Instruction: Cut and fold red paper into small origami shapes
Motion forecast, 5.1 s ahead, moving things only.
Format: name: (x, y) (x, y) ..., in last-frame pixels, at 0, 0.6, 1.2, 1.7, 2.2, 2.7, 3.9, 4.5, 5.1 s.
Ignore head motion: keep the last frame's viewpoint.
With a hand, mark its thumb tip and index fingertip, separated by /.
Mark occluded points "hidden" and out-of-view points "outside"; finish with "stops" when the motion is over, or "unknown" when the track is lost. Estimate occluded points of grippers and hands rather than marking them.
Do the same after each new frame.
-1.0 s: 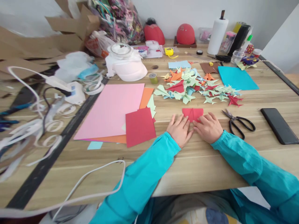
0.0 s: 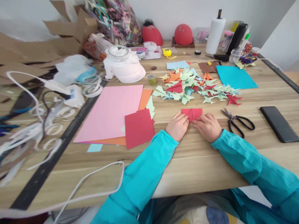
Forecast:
small folded red paper: (192, 114) (193, 116) (194, 119) (193, 120) (193, 121) (193, 119) (191, 121) (192, 120) (194, 121)
left hand: (188, 122)/(190, 121) (193, 124)/(193, 124) (192, 127)/(195, 124) (185, 124)/(189, 123) (189, 124)/(191, 124) (192, 127)/(193, 127) (186, 126)/(192, 127) (186, 123)/(189, 123) (186, 118)/(185, 116)
right hand: (195, 125)/(193, 123) (197, 123)/(194, 125) (198, 126)/(192, 126) (199, 123)/(195, 124) (197, 124)/(195, 124) (197, 125)/(193, 127) (200, 123)/(197, 122) (202, 120)/(200, 121) (199, 121)/(198, 122)

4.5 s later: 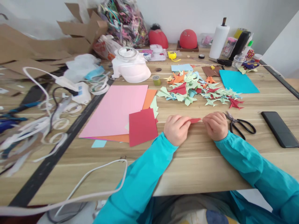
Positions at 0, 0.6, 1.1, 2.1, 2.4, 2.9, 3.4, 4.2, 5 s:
small folded red paper: (195, 121) (197, 122) (196, 127) (199, 122) (199, 122) (198, 125) (198, 125) (197, 126) (199, 135)
left hand: (189, 124)/(192, 123) (189, 119)/(188, 117) (189, 121)/(190, 119) (194, 122)/(192, 127) (193, 122)/(193, 122) (193, 123)/(191, 126) (191, 121)/(190, 126) (192, 121)/(191, 131) (198, 129)/(197, 132)
right hand: (204, 121)/(202, 122) (201, 123)/(201, 123) (201, 124)/(201, 122) (205, 123)/(198, 126) (198, 127)/(196, 127) (196, 130)/(196, 131) (195, 129)/(197, 133) (196, 129)/(193, 130) (197, 128)/(197, 133)

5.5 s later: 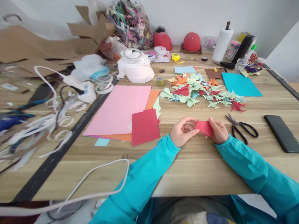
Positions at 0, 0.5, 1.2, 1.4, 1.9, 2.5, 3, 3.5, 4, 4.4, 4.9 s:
small folded red paper: (204, 128) (198, 133) (198, 128) (197, 126) (196, 113) (193, 111) stops
left hand: (201, 130)/(197, 122) (194, 128)/(192, 127) (192, 123)/(192, 124) (196, 123)/(191, 119) (195, 106)/(194, 105) (193, 104)/(193, 104) (191, 105)/(192, 105) (191, 104)/(192, 104) (191, 103)/(192, 102) (194, 102)/(194, 102) (194, 103)/(194, 104)
right hand: (209, 118)/(205, 129) (215, 116)/(202, 126) (204, 122)/(197, 124) (203, 122)/(197, 124) (199, 108)/(198, 105) (196, 104)/(194, 103) (196, 109)/(193, 102) (196, 107)/(195, 102) (195, 107)/(192, 106) (195, 106)/(194, 105) (195, 106)/(194, 108)

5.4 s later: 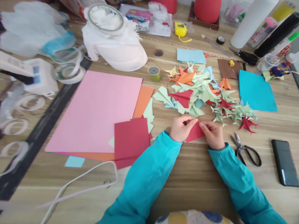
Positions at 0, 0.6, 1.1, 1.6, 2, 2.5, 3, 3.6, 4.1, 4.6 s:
left hand: (198, 119)/(198, 123) (194, 114)/(198, 123) (196, 115)/(197, 125) (197, 117)/(195, 126) (200, 120)/(198, 124) (199, 121)/(198, 124) (199, 122)/(199, 125) (195, 118)/(193, 121) (198, 121)/(195, 124) (203, 125)/(198, 128)
right hand: (200, 124)/(197, 125) (200, 124)/(197, 125) (199, 124)/(198, 124) (200, 124)/(198, 124) (199, 125)/(198, 124) (200, 125)/(197, 125) (200, 126)/(197, 126) (203, 125)/(205, 128) (211, 122)/(205, 126) (199, 127)/(198, 130)

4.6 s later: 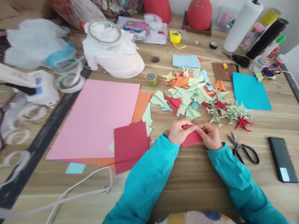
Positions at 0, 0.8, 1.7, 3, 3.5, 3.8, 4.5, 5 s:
small folded red paper: (192, 138) (192, 134) (192, 132) (192, 127) (193, 130) (195, 133) (199, 133) (200, 132)
left hand: (199, 126)/(195, 130) (197, 123)/(195, 129) (194, 120)/(192, 126) (195, 121)/(187, 119) (197, 125)/(191, 125) (198, 128)/(194, 127) (196, 126)/(201, 121) (199, 127)/(202, 126)
right hand: (196, 128)/(195, 131) (193, 130)/(195, 135) (196, 128)/(193, 128) (199, 126)/(194, 118) (198, 125)/(195, 122) (197, 126)/(196, 124) (200, 123)/(200, 123) (202, 122)/(200, 122)

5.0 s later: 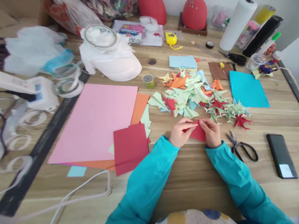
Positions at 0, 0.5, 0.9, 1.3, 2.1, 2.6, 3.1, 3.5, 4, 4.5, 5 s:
small folded red paper: (198, 132) (197, 133) (198, 133) (197, 133) (196, 132) (196, 132) (196, 131) (195, 132) (195, 132) (194, 137) (197, 136)
left hand: (197, 127)/(200, 126) (197, 126)/(197, 127) (197, 126)/(197, 129) (196, 126)/(196, 128) (197, 127)/(196, 121) (197, 128)/(195, 121) (196, 125)/(196, 123) (196, 125)/(195, 124) (197, 128)/(194, 125) (199, 132)/(193, 127) (196, 127)/(195, 132)
right hand: (199, 122)/(198, 122) (197, 123)/(198, 123) (197, 124)/(197, 124) (198, 124)/(196, 124) (197, 124)/(196, 123) (197, 124)/(196, 124) (198, 123)/(197, 123) (197, 124)/(197, 123) (197, 124)/(196, 124) (193, 128)/(194, 128) (196, 125)/(198, 129)

